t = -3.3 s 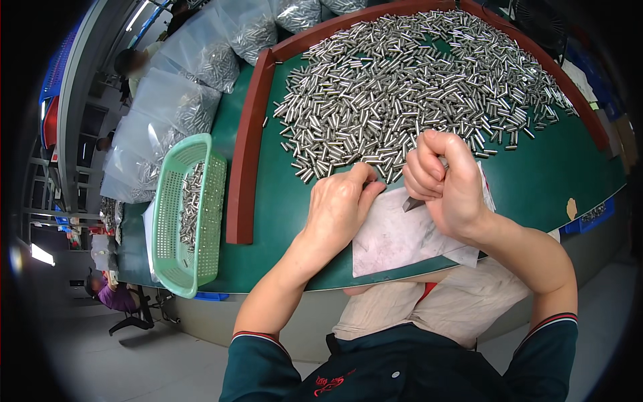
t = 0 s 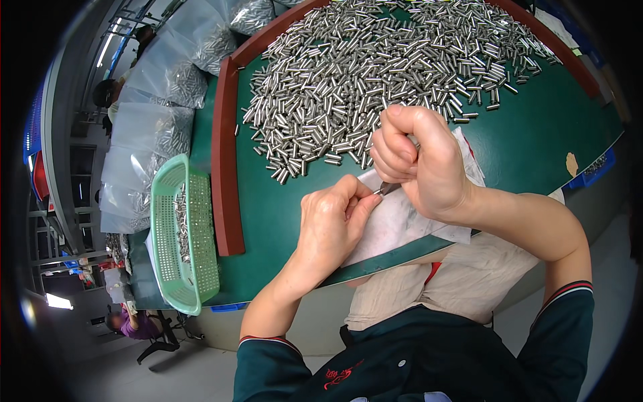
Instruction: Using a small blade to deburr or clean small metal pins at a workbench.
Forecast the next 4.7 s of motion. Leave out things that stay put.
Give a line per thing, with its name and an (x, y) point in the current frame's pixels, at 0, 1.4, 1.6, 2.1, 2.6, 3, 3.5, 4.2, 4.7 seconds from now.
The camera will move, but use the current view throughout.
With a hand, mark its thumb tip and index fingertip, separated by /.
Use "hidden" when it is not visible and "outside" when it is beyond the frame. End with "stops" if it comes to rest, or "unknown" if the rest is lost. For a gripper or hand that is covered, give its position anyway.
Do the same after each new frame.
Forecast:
small metal pin: (377, 193) (356, 179) (353, 178) (347, 173) hidden hidden hidden hidden hidden
left hand: (371, 200)/(360, 201) (354, 180)/(356, 181) (345, 173)/(357, 169) (337, 164)/(359, 167) (300, 152)/(315, 183) (335, 172)/(325, 167) (358, 193)/(363, 183) (366, 196)/(361, 196) unknown

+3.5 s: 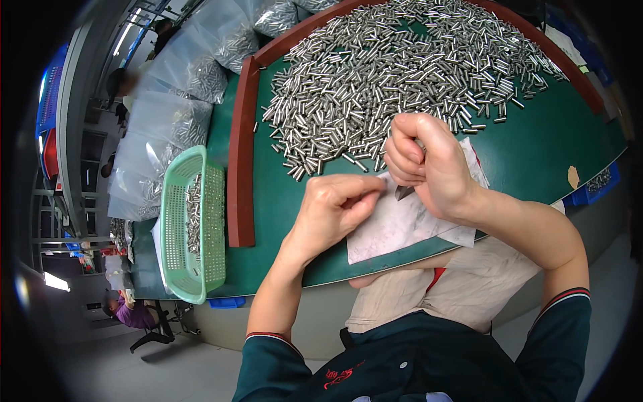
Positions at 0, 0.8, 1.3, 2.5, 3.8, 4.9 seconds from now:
small metal pin: hidden (388, 191) hidden (370, 179) hidden hidden
left hand: (370, 194)/(375, 185) (377, 198)/(372, 198) unknown

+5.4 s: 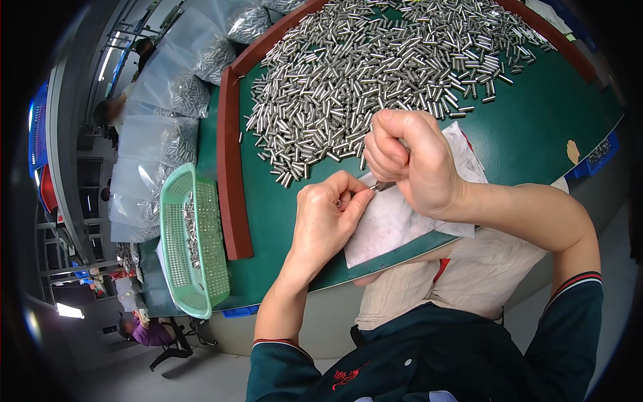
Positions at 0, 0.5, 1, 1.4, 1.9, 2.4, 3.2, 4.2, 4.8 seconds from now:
small metal pin: (373, 188) (372, 189) (358, 177) (340, 170) hidden hidden hidden hidden hidden
small metal pin: hidden hidden hidden hidden hidden (347, 171) (375, 187) hidden (341, 174)
left hand: (364, 193)/(356, 196) (365, 195)/(357, 197) (352, 182)/(349, 187) (327, 163)/(345, 160) (323, 166)/(321, 157) (340, 179)/(334, 177) (367, 192)/(357, 193) (369, 191)/(359, 194) (332, 171)/(338, 171)

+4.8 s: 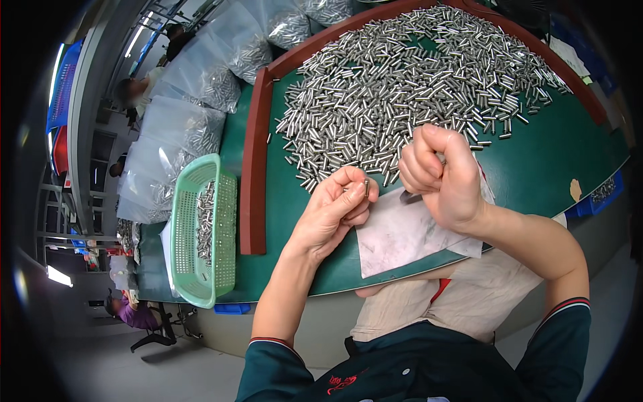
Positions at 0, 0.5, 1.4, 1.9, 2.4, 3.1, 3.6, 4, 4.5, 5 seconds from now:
small metal pin: hidden hidden (373, 182) (396, 199) (397, 200) (394, 199) (372, 182) (365, 180) hidden hidden
left hand: (359, 183)/(364, 184) (358, 175)/(372, 175) (365, 188)/(360, 188) (387, 205)/(380, 205) (386, 204)/(381, 203) (387, 204)/(379, 204) (363, 181)/(373, 177) (360, 174)/(376, 174) (178, 190)/(174, 187) (327, 184)/(317, 182)

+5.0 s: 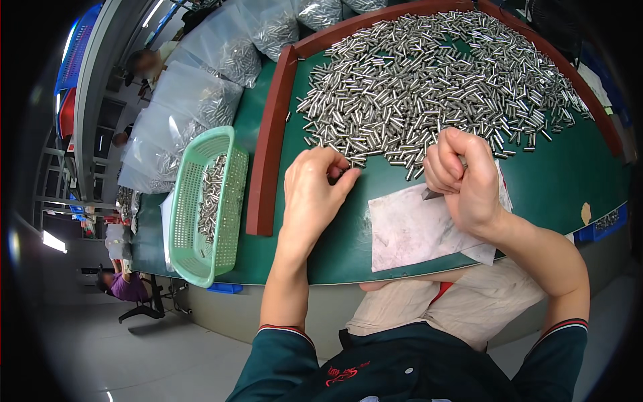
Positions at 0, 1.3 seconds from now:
left hand: (344, 173)/(334, 170) (400, 206)/(394, 202)

